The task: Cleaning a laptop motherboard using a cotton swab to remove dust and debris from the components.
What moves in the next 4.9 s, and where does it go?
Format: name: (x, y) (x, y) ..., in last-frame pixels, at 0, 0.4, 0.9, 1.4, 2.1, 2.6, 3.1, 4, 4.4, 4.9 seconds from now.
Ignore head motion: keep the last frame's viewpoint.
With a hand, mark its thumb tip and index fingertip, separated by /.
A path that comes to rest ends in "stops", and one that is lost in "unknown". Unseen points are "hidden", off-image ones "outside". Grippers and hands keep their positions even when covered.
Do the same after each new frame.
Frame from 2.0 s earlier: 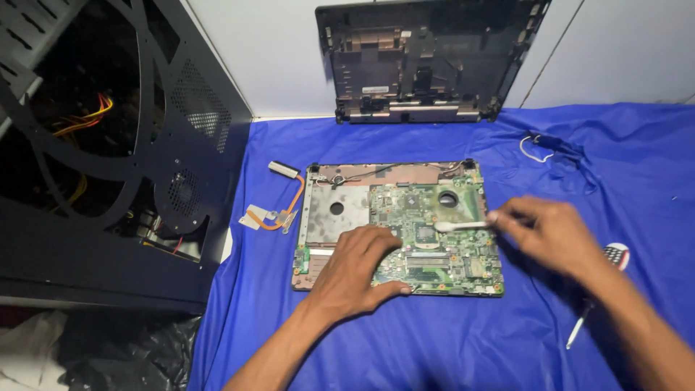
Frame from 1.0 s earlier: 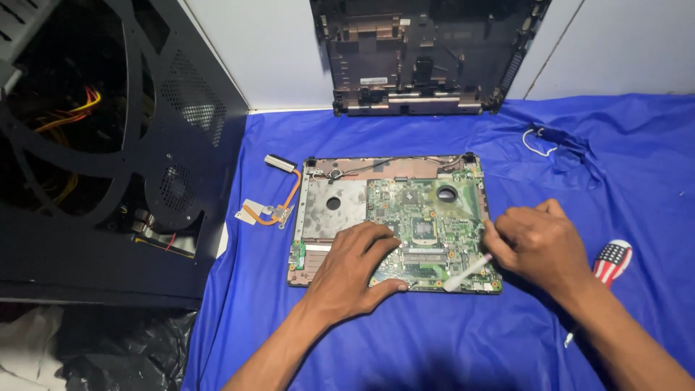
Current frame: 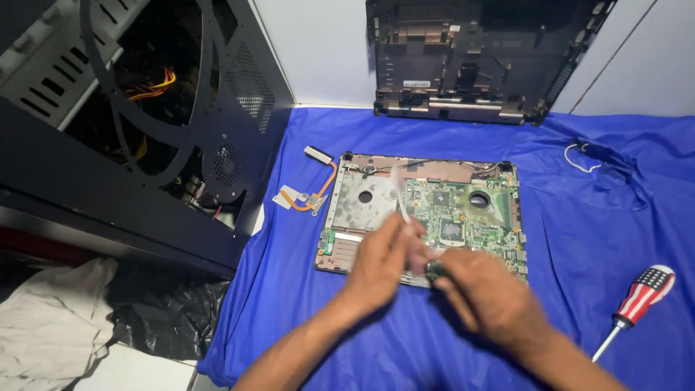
white and pink toothbrush: (404, 212) (381, 244) (378, 243) (369, 251) (368, 250) (377, 215) (401, 199) (417, 196) (418, 222) (393, 240)
left hand: (411, 228)/(422, 234) (374, 252)/(361, 252) (370, 248)/(355, 250) (357, 255)/(347, 256) (358, 254)/(343, 255) (370, 218)/(357, 218) (390, 202)/(380, 201) (408, 199)/(397, 199) (408, 227)/(395, 226) (380, 244)/(367, 242)
right hand: (442, 285)/(434, 259) (500, 234)/(525, 182) (500, 232)/(531, 174) stops

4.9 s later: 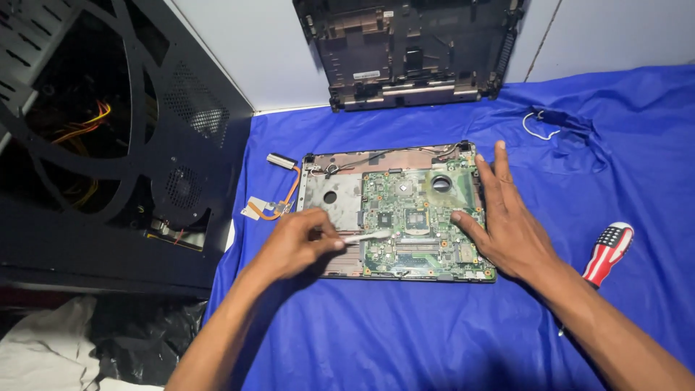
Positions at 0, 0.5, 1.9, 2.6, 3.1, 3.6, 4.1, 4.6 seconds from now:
white and pink toothbrush: (356, 238) (350, 250) (350, 258) (336, 269) (344, 241) (348, 228) (353, 190) (362, 183)
left hand: (344, 244)/(331, 243) (339, 257)/(326, 260) (341, 263)/(326, 262) (326, 276)/(313, 275) (333, 249)/(320, 251) (335, 233)/(324, 238) (345, 198)/(333, 200) (348, 192)/(342, 190)

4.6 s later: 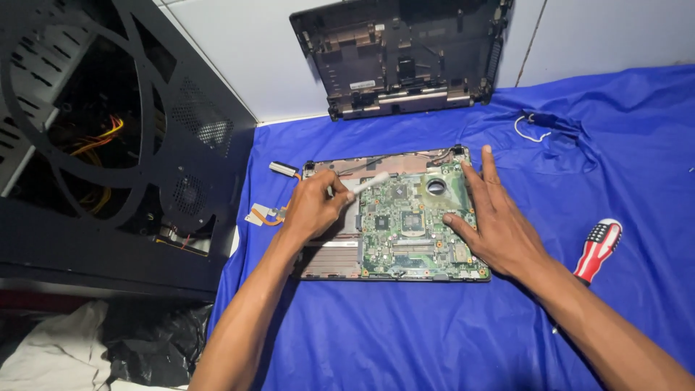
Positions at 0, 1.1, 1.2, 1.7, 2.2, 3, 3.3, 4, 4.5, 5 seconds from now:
white and pink toothbrush: (361, 188) (373, 210) (365, 197) (400, 222) (404, 220) (445, 204) (510, 221) (424, 237) (411, 263) (391, 240)
left hand: (347, 197)/(341, 195) (361, 218)/(352, 213) (354, 205)/(346, 202) (389, 231)/(380, 226) (392, 231)/(385, 227) (431, 227)/(428, 214) (360, 206)/(363, 197) (351, 218)/(360, 199) (349, 218)/(358, 200) (349, 217)/(354, 199)
right hand: (442, 214)/(463, 164) (445, 215)/(465, 165) (444, 215)/(465, 166) (443, 215)/(464, 165) (459, 202)/(466, 165) (467, 225)/(453, 210) (536, 238)/(515, 205) (440, 248)/(433, 234) (445, 312)/(421, 269) (413, 273)/(402, 247)

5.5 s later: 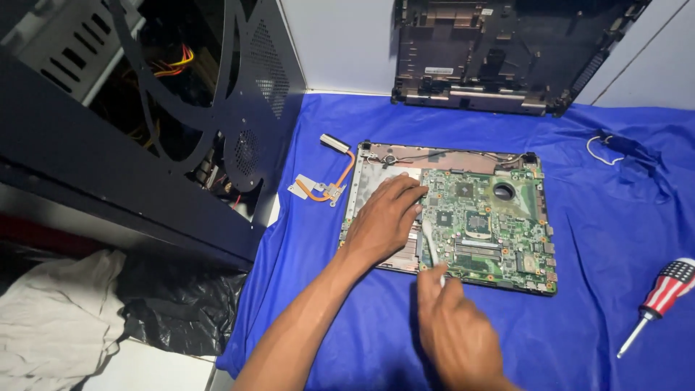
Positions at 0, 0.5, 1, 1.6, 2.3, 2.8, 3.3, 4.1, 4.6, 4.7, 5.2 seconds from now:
white and pink toothbrush: (434, 256) (447, 204) (480, 170) (469, 180) (520, 194) (525, 205) (561, 225) (560, 260) (570, 258) (556, 269) (550, 238)
right hand: (442, 291)/(443, 265) (469, 239)/(462, 221) (503, 180)/(489, 167) (490, 215)/(480, 201) (553, 211)/(533, 192) (553, 211)/(537, 202) (593, 229)/(575, 219) (573, 229)/(592, 246) (584, 221)/(607, 242) (568, 235)/(590, 252) (570, 210)/(590, 232)

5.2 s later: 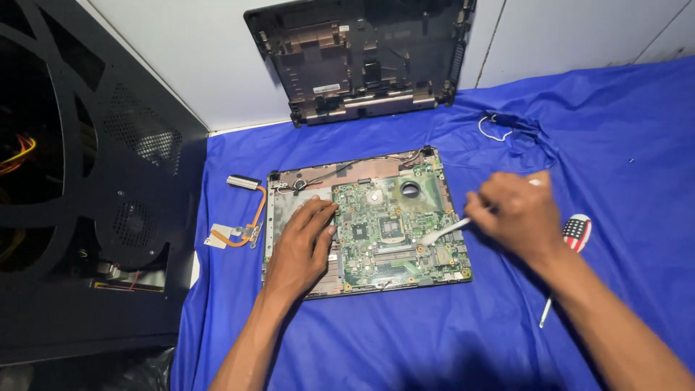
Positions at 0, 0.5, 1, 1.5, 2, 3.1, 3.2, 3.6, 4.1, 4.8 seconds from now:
white and pink toothbrush: (458, 225) (456, 208) (444, 203) (417, 211) (412, 220) (377, 243) (366, 254) (348, 254) (349, 243) (359, 213)
right hand: (468, 194)/(489, 211) (473, 179)/(492, 197) (453, 176)/(472, 183) (425, 193)/(444, 196) (431, 231)/(437, 224) (392, 277)/(397, 265) (393, 294)/(381, 274) (363, 285)/(357, 285) (353, 267)/(352, 280) (368, 240)/(367, 241)

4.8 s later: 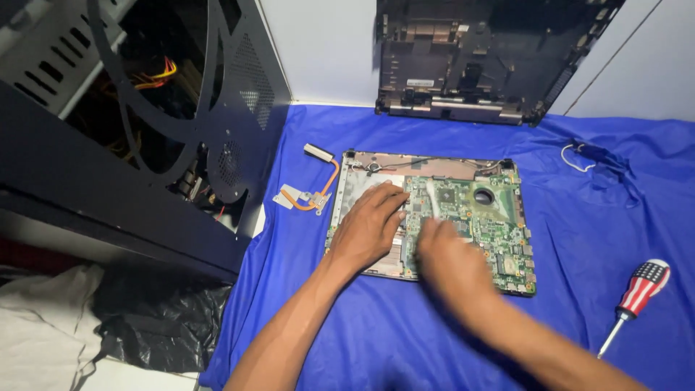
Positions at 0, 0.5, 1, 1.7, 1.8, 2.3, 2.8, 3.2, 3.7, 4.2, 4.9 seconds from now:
white and pink toothbrush: (435, 209) (439, 249) (470, 225) (459, 233) (461, 236) (467, 231) (466, 230) (465, 231) (460, 219) (453, 218) (450, 210)
right hand: (438, 237)/(437, 237) (470, 287)/(450, 260) (489, 223)/(486, 221) (471, 224)/(485, 229) (471, 224)/(487, 229) (480, 228)/(498, 229) (482, 233)/(497, 228) (483, 231)/(494, 227) (472, 226)/(485, 224) (469, 228)/(474, 222) (470, 214)/(467, 210)

